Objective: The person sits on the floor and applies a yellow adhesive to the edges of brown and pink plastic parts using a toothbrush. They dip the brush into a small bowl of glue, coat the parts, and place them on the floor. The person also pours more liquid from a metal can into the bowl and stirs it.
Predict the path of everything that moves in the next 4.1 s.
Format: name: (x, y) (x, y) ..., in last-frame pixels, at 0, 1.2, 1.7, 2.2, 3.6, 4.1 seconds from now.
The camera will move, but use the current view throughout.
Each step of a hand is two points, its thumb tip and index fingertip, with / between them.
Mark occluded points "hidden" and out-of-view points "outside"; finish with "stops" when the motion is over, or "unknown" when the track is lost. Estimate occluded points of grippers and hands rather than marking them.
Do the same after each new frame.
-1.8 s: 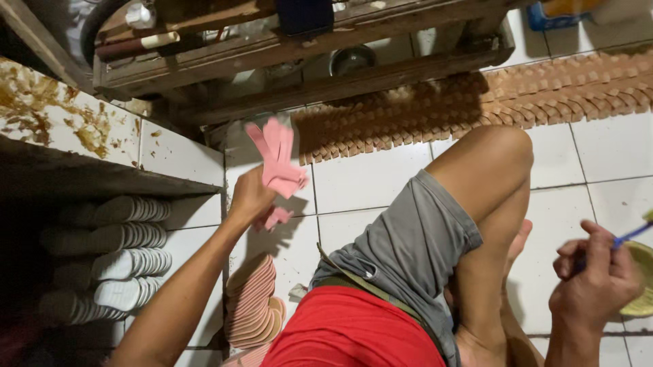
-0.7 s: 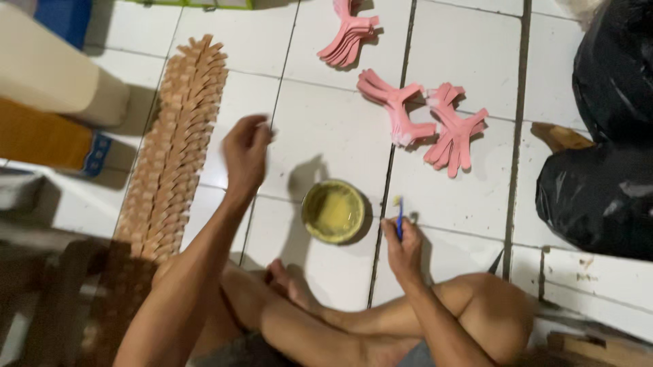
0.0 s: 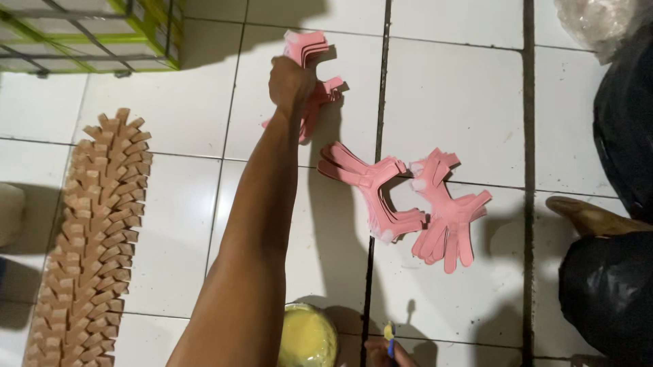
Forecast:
blue toothbrush: (391, 345) (339, 344) (389, 340) (414, 302) (416, 308) (330, 357)
stack of pink strap pieces: (308, 87) outside outside hidden hidden outside
stack of pink strap pieces: (371, 192) (371, 192) (371, 192) (371, 192) (199, 284) outside
left hand: (321, 61)/(286, 67) outside outside (180, 336)/(183, 311) (240, 242)/(240, 234) (228, 324)/(228, 306)
right hand: (386, 327)/(364, 326) (331, 356)/(321, 349) (380, 355)/(371, 346) (402, 318)/(390, 312) (397, 317)/(384, 307) outside/(300, 356)

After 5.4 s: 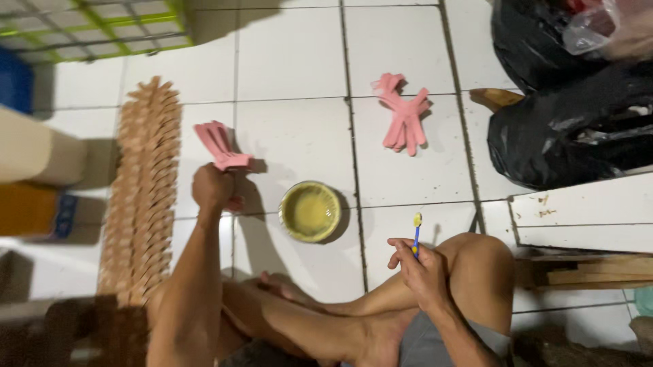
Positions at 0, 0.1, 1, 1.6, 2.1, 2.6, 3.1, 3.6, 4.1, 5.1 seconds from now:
blue toothbrush: (416, 239) (420, 236) (421, 237) (430, 232) (381, 228) (292, 292) (394, 220) (387, 183) (330, 174) (430, 284)
stack of pink strap pieces: (225, 163) (220, 150) (232, 129) stops
stack of pink and brown strap pieces: (403, 114) (403, 114) (400, 113) (432, 113) (360, 301) outside outside outside outside outside
pink and brown strap piece: hidden hidden hidden hidden hidden hidden hidden hidden outside (339, 299)
small bowl of yellow glue: (310, 211) (310, 211) (310, 211) (310, 211) (310, 211) (310, 211) (310, 211) (310, 211) (314, 228) (310, 233)
left hand: (231, 171)/(222, 174) (224, 158)/(216, 161) (393, 106)/(372, 111) (418, 127)/(414, 114) (357, 309)/(357, 299) outside/(276, 331) (235, 362)/(202, 346) outside outside (319, 284)/(347, 280)
right hand: (399, 244)/(390, 242) (405, 241)/(396, 238) (404, 242)/(389, 243) (416, 231)/(397, 231) (365, 260)/(348, 246) (275, 335)/(267, 305) (379, 229)/(372, 223) (374, 193)/(369, 189) (324, 185)/(319, 184) (389, 284)/(387, 286)

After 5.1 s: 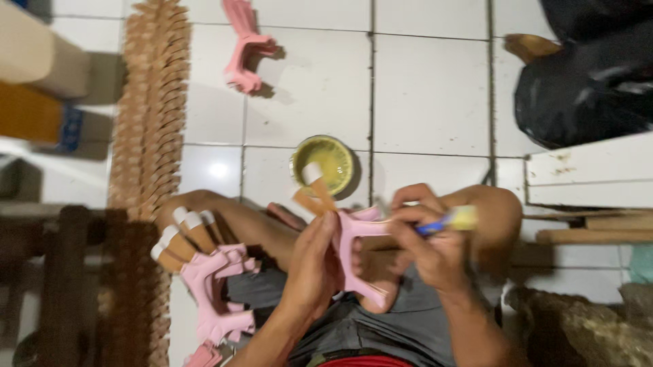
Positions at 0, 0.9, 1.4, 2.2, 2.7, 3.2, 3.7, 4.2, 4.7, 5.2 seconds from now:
blue toothbrush: (437, 225) (413, 204) (363, 176) (471, 146) (448, 156) (392, 204) (374, 206) (408, 179) (376, 216) (425, 172)
pink and brown strap piece: (345, 232) (333, 227) (259, 218) (242, 242) (267, 244) (313, 252) (317, 254) (304, 246) (314, 241) (305, 235)
left hand: (327, 216)/(353, 216) (319, 208)/(340, 199) (239, 201)/(255, 183) (237, 226)/(239, 197) (263, 227)/(265, 196) (322, 238)/(331, 208) (327, 239)/(335, 209) (311, 230)/(316, 194) (322, 217)/(318, 186) (305, 208)/(303, 177)
right hand: (395, 223)/(394, 224) (385, 214)/(381, 204) (376, 193)/(370, 185) (485, 160)/(480, 148) (455, 181)/(453, 160) (408, 221)/(402, 201) (402, 223)/(391, 201) (418, 200)/(412, 179) (397, 225)/(390, 206) (425, 193)/(418, 175)

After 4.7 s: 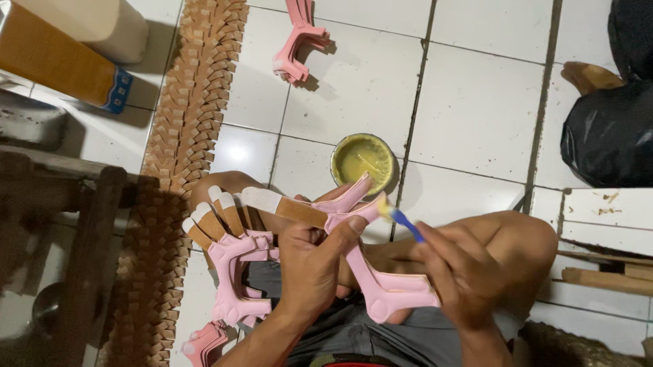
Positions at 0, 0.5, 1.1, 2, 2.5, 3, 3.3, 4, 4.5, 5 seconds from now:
blue toothbrush: (407, 224) (465, 188) (447, 214) (439, 225) (436, 231) (421, 224) (448, 230) (436, 242) (599, 236) (523, 224)
pink and brown strap piece: (347, 240) (341, 230) (319, 209) (322, 211) (310, 212) (321, 211) (323, 208) (332, 206) (348, 193) (482, 135)
left hand: (359, 218)/(358, 186) (344, 206)/(344, 174) (371, 236)/(378, 216) (373, 246)/(380, 218) (365, 237)/(363, 199) (373, 240)/(371, 202) (369, 237)/(367, 200) (373, 238)/(373, 204) (369, 226)/(370, 198) (443, 166)/(442, 153)
right hand: (428, 237)/(424, 217) (462, 210)/(456, 190) (426, 239)/(422, 214) (450, 240)/(445, 219) (454, 247)/(451, 233) (444, 238)/(440, 217) (462, 244)/(462, 226) (452, 250)/(450, 232) (584, 246)/(572, 235) (517, 245)/(525, 234)

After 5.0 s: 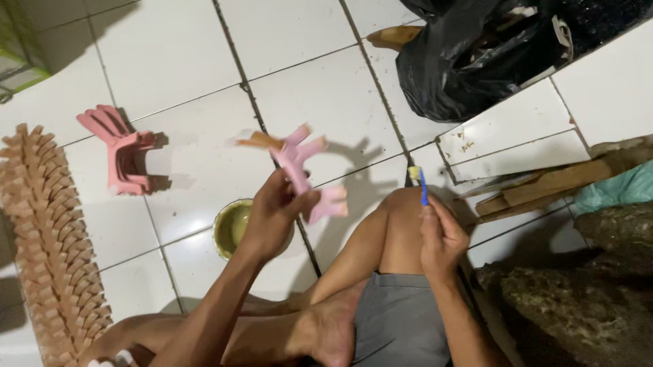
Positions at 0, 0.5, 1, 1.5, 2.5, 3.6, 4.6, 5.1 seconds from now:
blue toothbrush: (423, 190) (416, 205) (415, 211) (415, 204) (330, 193) (384, 158) (362, 178) (378, 166)
pink and brown strap piece: (298, 173) (372, 89) (370, 94) (362, 93) stops
left hand: (313, 194)/(309, 179) (377, 116)/(374, 114) (367, 115)/(361, 113) (376, 137)/(364, 115) (70, 333)/(74, 315) outside outside (10, 134)/outside
right hand: (428, 212)/(430, 197) (422, 225)/(425, 212) (421, 230)/(422, 219) (421, 223)/(419, 214) (330, 194)/(325, 195) (353, 172)/(352, 171) (354, 193)/(353, 191) (349, 168)/(348, 167)

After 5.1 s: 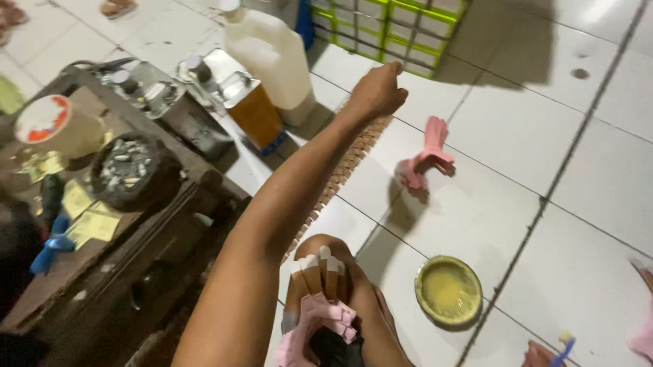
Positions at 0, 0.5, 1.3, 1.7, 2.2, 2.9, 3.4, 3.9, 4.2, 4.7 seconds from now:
blue toothbrush: (562, 354) (573, 345) (504, 308) outside outside outside outside outside outside outside
yellow and blue metal can: (243, 104) (246, 107) (500, 268) outside outside outside outside (633, 359) (639, 358) (652, 355)
small white screw cap: (194, 64) (194, 64) (491, 242) outside (518, 337) (301, 225) (355, 271) (365, 271) (359, 273) (363, 277)
left hand: (400, 92)/(394, 68) (252, 89)/(235, 69) (496, 233)/(514, 197) outside (498, 348)/(526, 320) (284, 215)/(304, 216) (347, 279)/(352, 257) (350, 272)/(363, 258) (341, 262)/(364, 260) (345, 261)/(370, 265)
right hand: (531, 322)/(527, 319) (526, 321)/(525, 317) (445, 314)/(584, 281) outside outside outside/(594, 366) outside/(564, 335) outside/(561, 330) outside/(552, 329) outside/(552, 327)

